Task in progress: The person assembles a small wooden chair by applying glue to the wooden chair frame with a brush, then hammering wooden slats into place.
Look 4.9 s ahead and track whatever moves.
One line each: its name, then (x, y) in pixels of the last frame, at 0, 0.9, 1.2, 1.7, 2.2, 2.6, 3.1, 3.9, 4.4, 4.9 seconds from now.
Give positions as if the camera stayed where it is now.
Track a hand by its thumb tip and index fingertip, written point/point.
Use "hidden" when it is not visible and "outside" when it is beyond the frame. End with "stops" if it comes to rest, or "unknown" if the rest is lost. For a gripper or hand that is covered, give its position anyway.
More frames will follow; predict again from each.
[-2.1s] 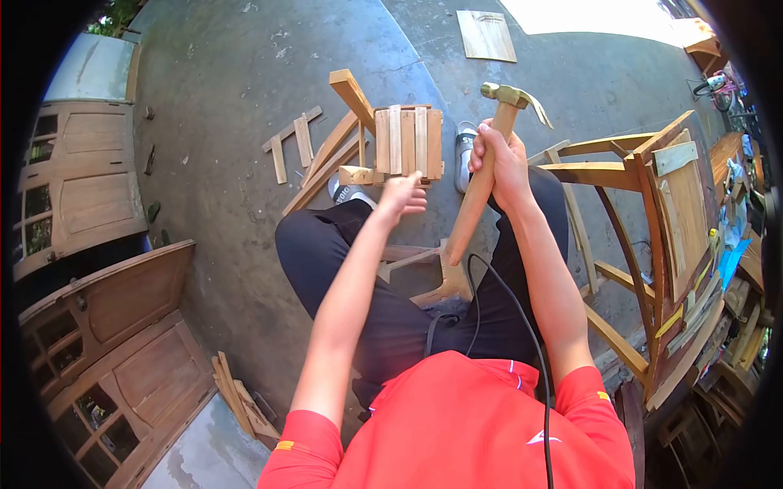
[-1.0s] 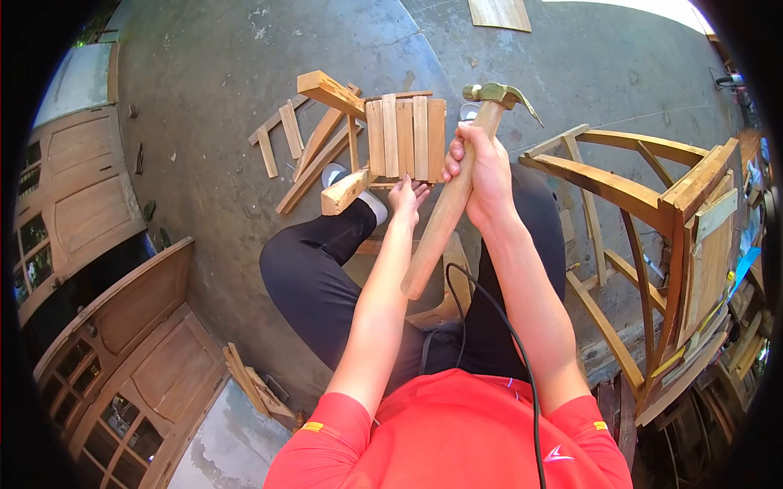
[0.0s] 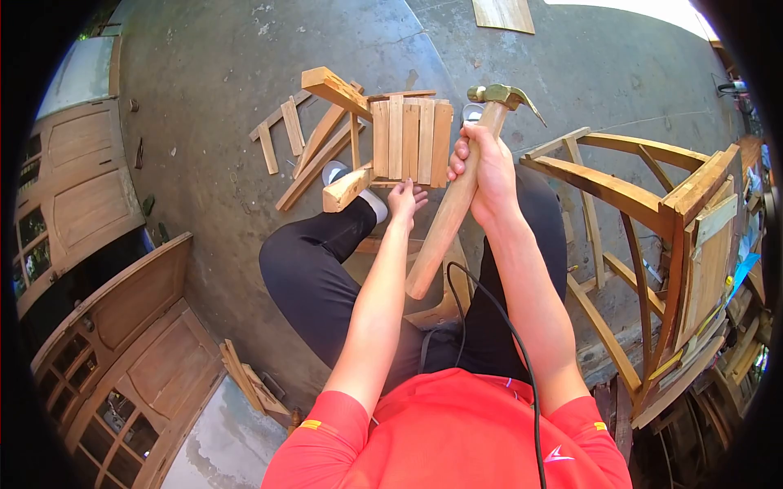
claw hammer with wooden handle: (461, 187) (466, 186) (467, 188) (467, 195) (479, 179) (476, 185) stops
slatted wooden panel: (411, 141) (409, 139) (409, 139) (409, 143) (408, 133) (426, 126) (354, 136) (349, 140) (345, 150) (342, 145)
left hand: (407, 177)/(414, 183) (385, 181)/(385, 192) (381, 190)/(385, 197) (397, 166)/(385, 165) (392, 141)/(367, 138) (420, 131)/(402, 127) (340, 134)/(323, 130) (327, 131)/(309, 133) (319, 142)/(296, 147) (319, 142)/(292, 149)
right hand: (470, 124)/(467, 134) (472, 122)/(472, 134) (472, 123)/(469, 130) (483, 130)/(478, 137) (475, 122)/(474, 131) (480, 122)/(478, 131) stops

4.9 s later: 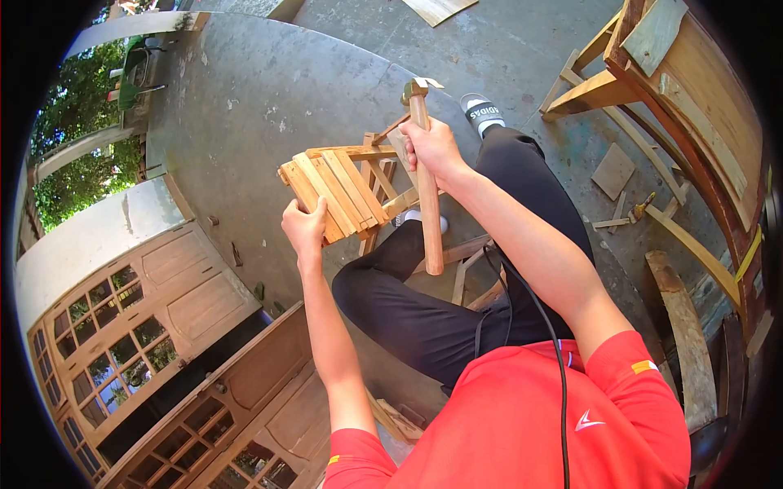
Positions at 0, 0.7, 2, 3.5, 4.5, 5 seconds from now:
claw hammer with wooden handle: (426, 175) (409, 242) (416, 240) (439, 219) (414, 229) (416, 225)
slatted wooden panel: (333, 194) (331, 195) (351, 189) stops
left hand: (322, 199)/(310, 210) (324, 197)/(312, 209) (343, 188)/(334, 204) (346, 189)/(339, 192) (348, 190)/(339, 196) (349, 191)/(342, 200)
right hand: (403, 124)/(407, 132) (384, 229)/(389, 229) (393, 224)/(396, 218) (408, 200)/(412, 197) (388, 210)/(395, 201) (390, 206)/(397, 196)

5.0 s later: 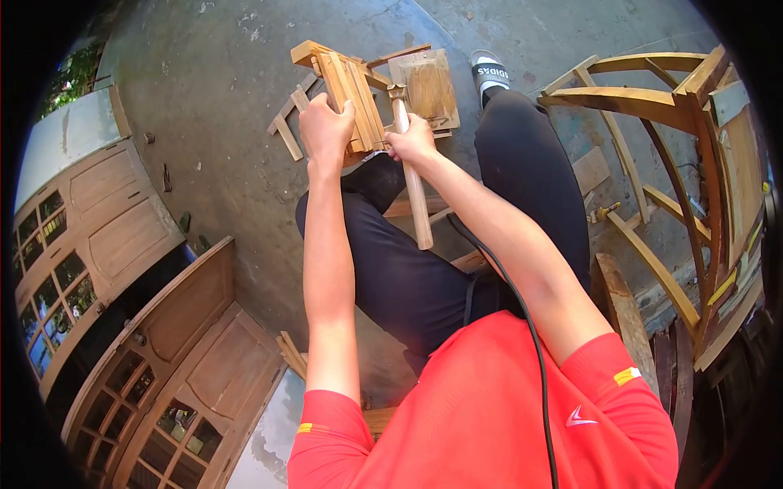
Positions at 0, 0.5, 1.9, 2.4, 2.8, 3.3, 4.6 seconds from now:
claw hammer with wooden handle: (410, 163) (407, 159) (410, 157) (407, 158) (405, 158) (421, 151) (446, 172)
left hand: (349, 101)/(334, 111) (346, 100)/(333, 116) (363, 125)/(357, 135) (361, 123)/(351, 135) (361, 124)/(352, 140) (360, 123)/(353, 141) (362, 133)/(363, 134)
right hand: (386, 134)/(395, 125) (383, 131)/(395, 120) (384, 130)/(396, 114) (381, 129)/(393, 114) (380, 127)/(391, 112) (390, 123)/(396, 113) (462, 121)/(446, 127)

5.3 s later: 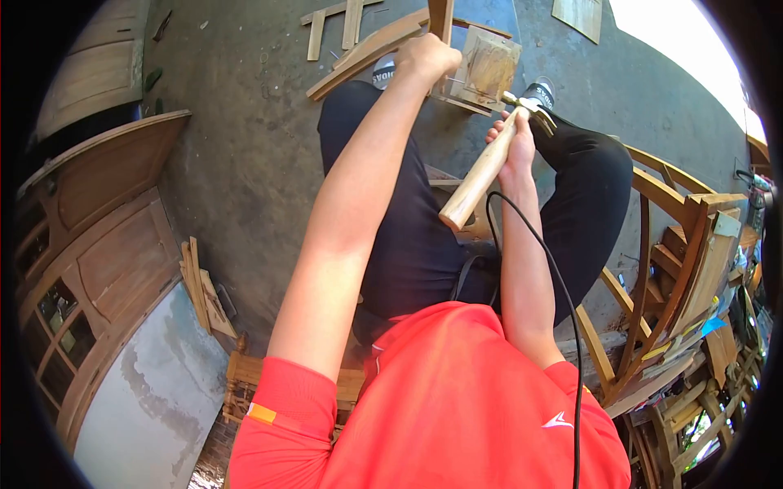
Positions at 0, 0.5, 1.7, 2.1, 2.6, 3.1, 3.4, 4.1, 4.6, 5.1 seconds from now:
claw hammer with wooden handle: (492, 159) (489, 160) (491, 160) (483, 154) (463, 115) (469, 106) (472, 104) (473, 104) (475, 107) (470, 110)
slatted wooden panel: (440, 27) (446, 24) (462, 36) (465, 35) (455, 33) (447, 31) (446, 30) (454, 39) (444, 30) (438, 28)
left hand: (447, 59)/(440, 62) (459, 61)/(450, 57) (466, 43)/(453, 58) (464, 39)/(447, 57) (463, 39)/(444, 52) (459, 17)/(430, 35) (460, 22)/(435, 31) (472, 24)/(465, 12) (454, 45)/(459, 23) (457, 55)/(452, 39)
right hand: (523, 111)/(502, 112) (510, 111)/(495, 114) (517, 113)/(503, 115) (490, 102)/(489, 109) (459, 74)/(469, 76) (462, 70)/(467, 69) (463, 71)/(468, 68) (464, 70)/(467, 67) (463, 73)/(467, 69) (462, 72)/(467, 74)

